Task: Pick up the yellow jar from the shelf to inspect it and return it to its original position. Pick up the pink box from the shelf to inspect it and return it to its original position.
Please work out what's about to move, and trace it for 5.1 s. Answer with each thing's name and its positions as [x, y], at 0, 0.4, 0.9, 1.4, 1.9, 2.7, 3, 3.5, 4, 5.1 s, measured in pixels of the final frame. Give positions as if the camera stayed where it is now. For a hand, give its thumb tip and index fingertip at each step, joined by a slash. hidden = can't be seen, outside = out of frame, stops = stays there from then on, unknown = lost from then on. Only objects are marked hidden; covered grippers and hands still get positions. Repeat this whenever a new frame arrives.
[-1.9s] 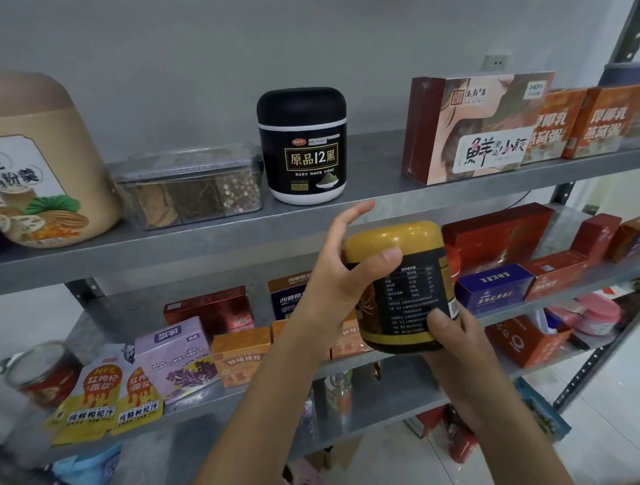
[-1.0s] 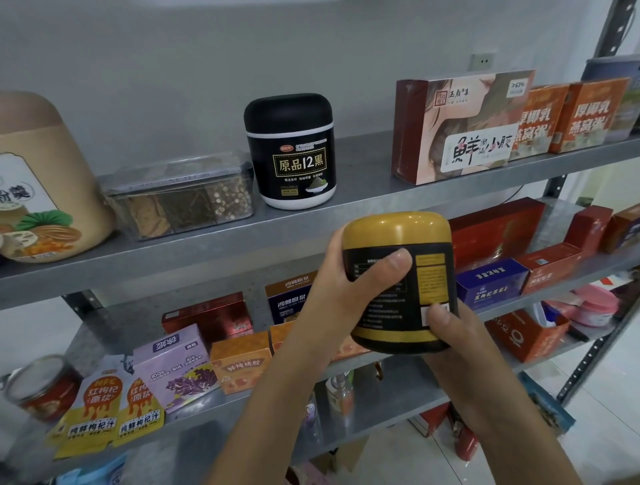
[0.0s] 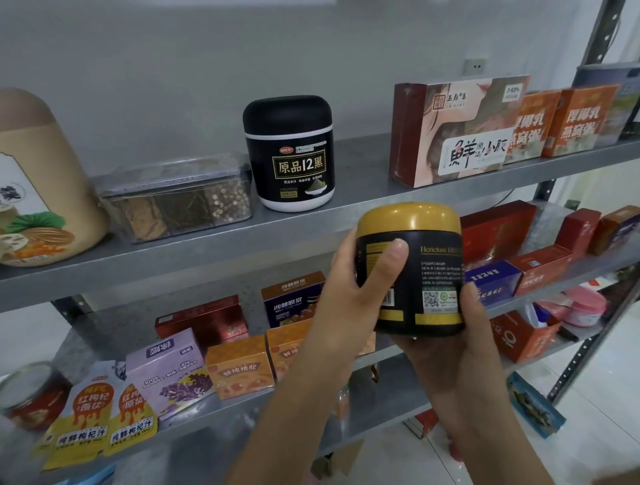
yellow-lidded jar with black label: [410, 270] [408, 260] [429, 266] [420, 260] [427, 247] [437, 167] [389, 141] [363, 149] [357, 147] [434, 139]
left hand: [413, 243]/[398, 228] [419, 256]/[395, 233] [458, 268]/[400, 209] [400, 227]/[395, 221] [418, 212]/[396, 177] [316, 108]/[320, 90] [311, 136]/[296, 101] [319, 138]/[298, 105] [320, 137]/[303, 108] [395, 143]/[374, 106]
right hand: [458, 284]/[416, 266] [487, 273]/[440, 231] [436, 305]/[458, 250] [448, 320]/[431, 254] [429, 295]/[464, 180] [436, 201]/[476, 128] [369, 185]/[418, 93] [359, 181]/[390, 104] [356, 182]/[373, 107] [477, 109]/[489, 81]

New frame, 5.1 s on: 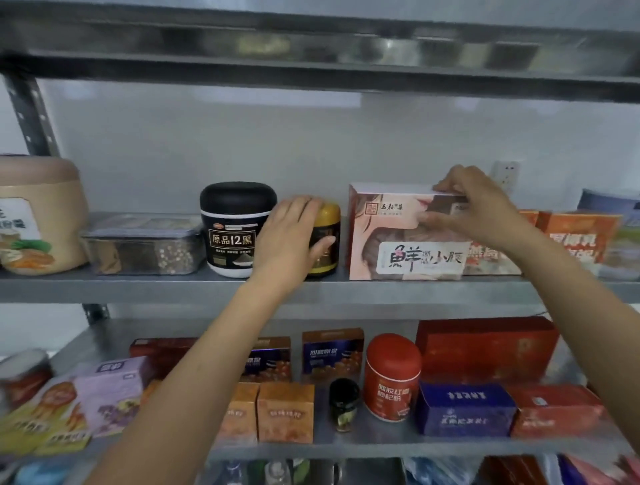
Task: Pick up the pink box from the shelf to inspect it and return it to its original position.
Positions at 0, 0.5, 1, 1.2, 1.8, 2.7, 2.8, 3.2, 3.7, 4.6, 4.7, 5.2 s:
pink box with woman's face: [410, 232] [412, 231] [430, 196] [456, 216] [503, 331] [464, 429] [468, 434] [453, 442] [450, 438] [481, 462] stops
left hand: [331, 234]/[319, 199] [332, 232]/[319, 199] [357, 207]/[334, 179] [395, 197]/[364, 167] [429, 291]/[414, 283] [418, 415]/[391, 353] [481, 464]/[429, 379] outside/[426, 388] [440, 453]/[451, 451] [434, 460]/[416, 403] [430, 462]/[414, 402] [424, 446]/[413, 414]
right hand: [417, 217]/[435, 193] [428, 226]/[428, 183] [454, 195]/[471, 149] [488, 186]/[491, 147] [576, 356]/[540, 316] [501, 456]/[563, 395] [481, 441]/[566, 392] [508, 450]/[484, 414] outside/[507, 416] outside/[512, 462] outside/[516, 459] outside/[508, 473]

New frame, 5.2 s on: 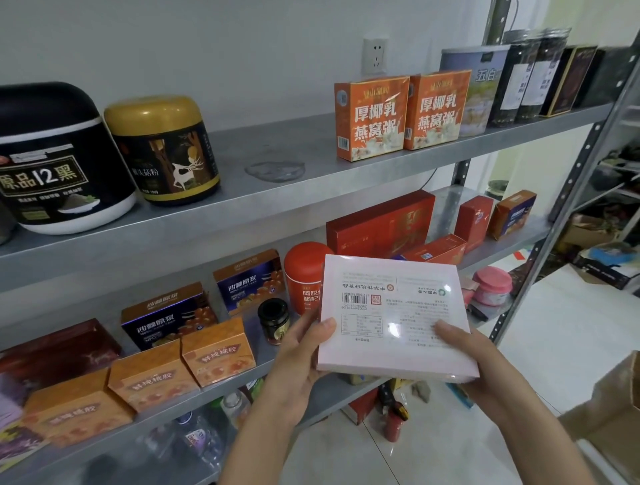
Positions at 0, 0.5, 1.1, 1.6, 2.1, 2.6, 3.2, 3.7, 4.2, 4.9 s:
pink box with woman's face: [394, 316] [389, 317] [393, 302] [409, 301] [421, 308] [465, 354] [460, 320] [418, 277] [435, 287] [422, 238]
left hand: [350, 324]/[336, 303] [336, 316]/[330, 301] [431, 348]/[366, 277] [400, 331]/[388, 281] [440, 361]/[391, 292] [365, 367]/[354, 300] [365, 268]/[389, 284] [426, 301]/[357, 234] [401, 274]/[354, 240] [378, 251]/[335, 201]
right hand: [430, 341]/[416, 315] [416, 338]/[415, 311] [432, 311]/[431, 278] [417, 348]/[431, 274] [395, 328]/[459, 271] [563, 357]/[522, 292] [502, 277]/[486, 292] [470, 285]/[472, 278] [514, 276]/[457, 265] [456, 250]/[447, 246]

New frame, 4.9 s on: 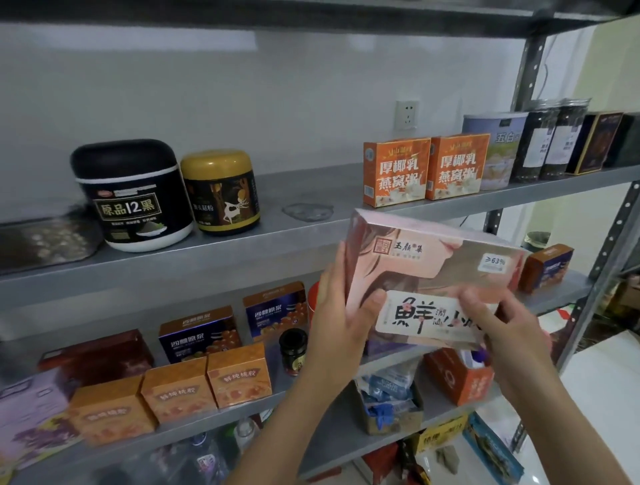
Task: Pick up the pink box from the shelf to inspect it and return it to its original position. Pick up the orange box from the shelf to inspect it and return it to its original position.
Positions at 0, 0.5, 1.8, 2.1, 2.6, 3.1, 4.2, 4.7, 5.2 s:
pink box with woman's face: [432, 280] [342, 181] [327, 169] stops
orange box with white lettering: [397, 172] [397, 172] [397, 172] [397, 172] [401, 169] [410, 165] [476, 202] [450, 248] [450, 283]
left hand: [390, 288]/[356, 242] [303, 214]/[274, 130] [325, 180]/[313, 125] [332, 175]/[320, 127] [337, 158]/[321, 120] [352, 165]/[319, 121] [444, 216]/[420, 186] [431, 232]/[404, 226] [412, 251]/[396, 257]
right hand: [464, 294]/[458, 290] [373, 190]/[375, 171] [404, 173]/[400, 141] [391, 179]/[398, 141] [388, 168]/[387, 133] [408, 165]/[396, 129] [464, 237]/[460, 198] [445, 263]/[436, 239] [458, 280]/[433, 296]

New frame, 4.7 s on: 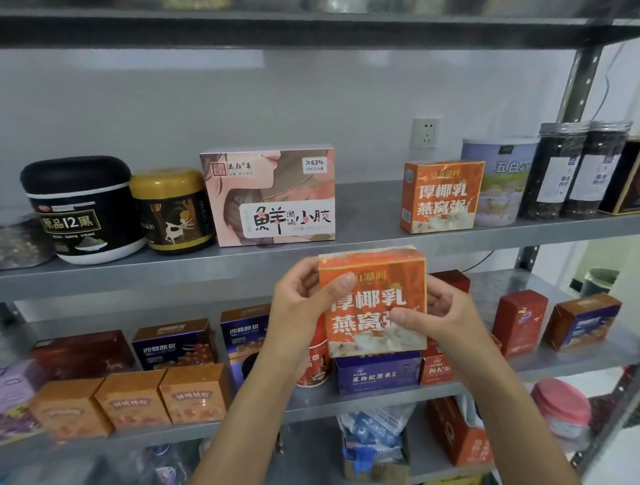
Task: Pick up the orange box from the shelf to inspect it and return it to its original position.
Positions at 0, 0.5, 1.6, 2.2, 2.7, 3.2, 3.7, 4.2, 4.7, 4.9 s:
orange box with white lettering: [374, 302] [385, 342] [393, 352] [392, 332] [401, 343] [407, 344] [404, 353] [375, 338] [392, 326] [386, 315]
left hand: [361, 279]/[344, 265] [360, 294]/[350, 296] [383, 364]/[356, 297] [376, 358]/[367, 321] [395, 372]/[377, 315] [407, 371]/[380, 324] [368, 342]/[357, 308] [357, 336]/[352, 327] [364, 328]/[350, 300] [382, 325]/[366, 285]
right hand: [380, 316]/[387, 283] [397, 339]/[372, 352] [421, 321]/[388, 325] [443, 308]/[417, 328] [409, 369]/[415, 320] [423, 369]/[423, 314] [436, 358]/[426, 335] [390, 361]/[383, 340] [389, 345]/[412, 330] [374, 343]/[397, 313]

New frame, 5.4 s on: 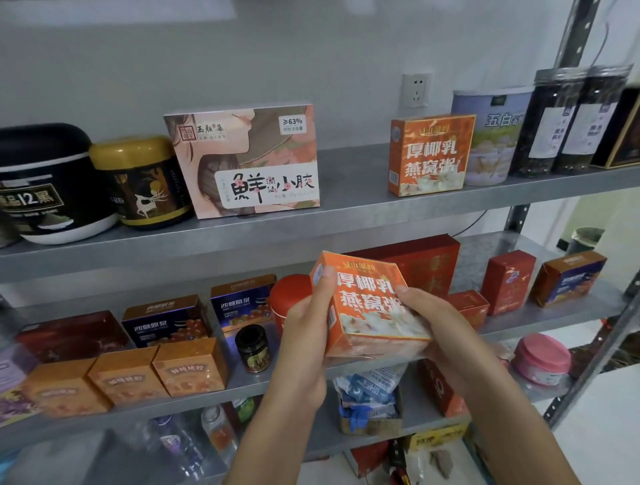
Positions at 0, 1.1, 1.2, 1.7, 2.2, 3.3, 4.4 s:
orange box with white lettering: [368, 305] [389, 242] [394, 212] [387, 157] [365, 160] stops
orange box with white lettering: [431, 155] [431, 155] [431, 155] [431, 155] [431, 155] [434, 156] [499, 255]
left hand: [340, 271]/[360, 279] [388, 241]/[392, 183] [391, 211]/[387, 151] [390, 140]/[402, 98] [362, 147]/[372, 104] [365, 172]/[368, 100] [511, 297]/[476, 245]
right hand: [388, 289]/[373, 296] [419, 252]/[428, 200] [456, 204]/[447, 176] [451, 155]/[433, 106] [436, 137]/[430, 109] [435, 161]/[433, 105] unknown

